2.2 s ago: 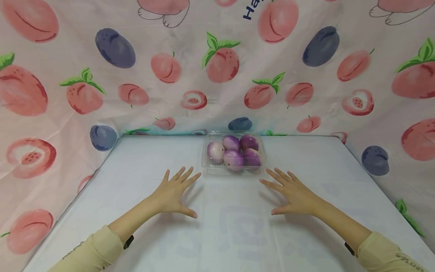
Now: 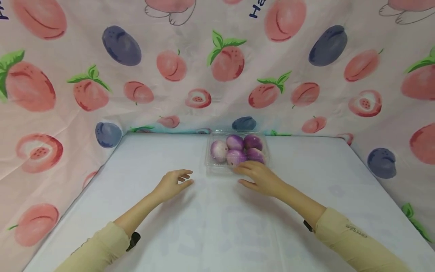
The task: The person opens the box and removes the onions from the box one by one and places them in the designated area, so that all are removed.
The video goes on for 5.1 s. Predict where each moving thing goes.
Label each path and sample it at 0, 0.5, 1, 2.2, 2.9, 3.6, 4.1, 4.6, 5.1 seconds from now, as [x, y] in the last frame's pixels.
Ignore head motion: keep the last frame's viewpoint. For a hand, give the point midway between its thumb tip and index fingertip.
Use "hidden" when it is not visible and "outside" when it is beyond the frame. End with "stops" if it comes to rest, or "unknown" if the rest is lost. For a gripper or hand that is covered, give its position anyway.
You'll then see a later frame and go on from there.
left hand: [194, 177] [195, 165] [200, 161] [207, 161] [207, 163] [208, 162] [207, 161] [206, 162] [214, 170]
right hand: [237, 176] [223, 165] [216, 158] [207, 166] [208, 164] [208, 158] [208, 161] [228, 156] [252, 156]

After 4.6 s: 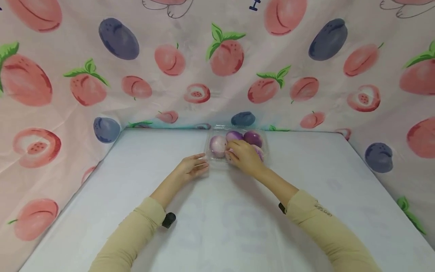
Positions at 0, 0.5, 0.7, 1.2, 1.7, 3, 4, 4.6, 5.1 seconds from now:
left hand: [205, 158] [213, 165] [220, 168] [243, 168] [250, 167] [255, 162] stops
right hand: [228, 151] [251, 151] [260, 151] [271, 158] [268, 163] [267, 161] [267, 158] [270, 152] [270, 147]

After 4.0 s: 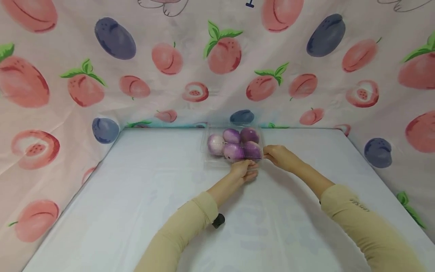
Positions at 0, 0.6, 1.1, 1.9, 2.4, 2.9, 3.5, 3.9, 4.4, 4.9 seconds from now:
clear plastic clamshell box: [234, 145] [234, 145] [234, 145] [234, 146] [234, 146] [234, 146] [234, 148] [236, 151] [237, 155] [237, 157]
purple and cream onion: [252, 150] [252, 150] [252, 150] [252, 150] [252, 150] [252, 150] [253, 156] [255, 161] [257, 168] [258, 172]
dark purple onion: [249, 136] [249, 136] [249, 136] [249, 136] [249, 136] [249, 136] [249, 142] [251, 144] [254, 150] [253, 154]
left hand: [255, 163] [255, 163] [253, 163] [233, 155] [211, 151] [213, 151] [214, 153] [215, 157] [215, 164] [215, 169]
right hand: [266, 156] [269, 150] [268, 145] [269, 141] [270, 140] [271, 138] [272, 135] [275, 131] [277, 122] [274, 115]

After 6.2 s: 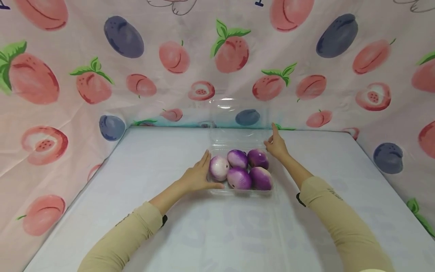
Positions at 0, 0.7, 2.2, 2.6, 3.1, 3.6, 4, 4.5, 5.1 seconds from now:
purple and cream onion: [261, 179] [264, 181] [262, 178] [262, 178] [262, 179] [263, 178] [263, 177] [264, 173] [268, 166]
right hand: [269, 132] [266, 140] [266, 167] [264, 173] [263, 176] [263, 178] [264, 175] [266, 168] [270, 163]

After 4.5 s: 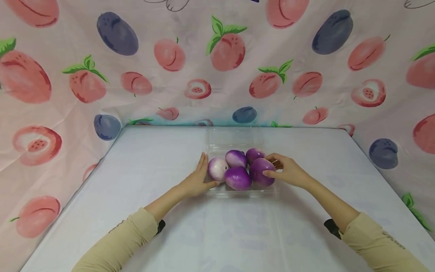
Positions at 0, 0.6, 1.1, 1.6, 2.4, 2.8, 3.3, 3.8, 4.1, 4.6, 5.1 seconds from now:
purple and cream onion: [262, 172] [267, 166] [275, 162] [281, 156] [286, 151] [290, 152] [289, 150] [284, 150] stops
right hand: [264, 167] [268, 163] [275, 159] [280, 153] [286, 148] [292, 151] [289, 149] [285, 149] stops

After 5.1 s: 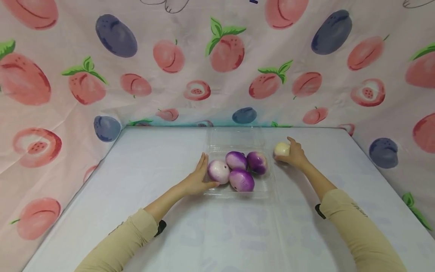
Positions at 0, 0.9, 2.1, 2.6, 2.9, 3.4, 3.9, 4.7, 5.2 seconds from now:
dark purple onion: [257, 162] [257, 162] [257, 162] [257, 162] [257, 162] [257, 162] [258, 161] [259, 158] [266, 154]
right hand: [283, 147] [282, 143] [262, 159] [263, 159] [261, 159] [259, 161] [261, 159] [265, 155] [270, 154]

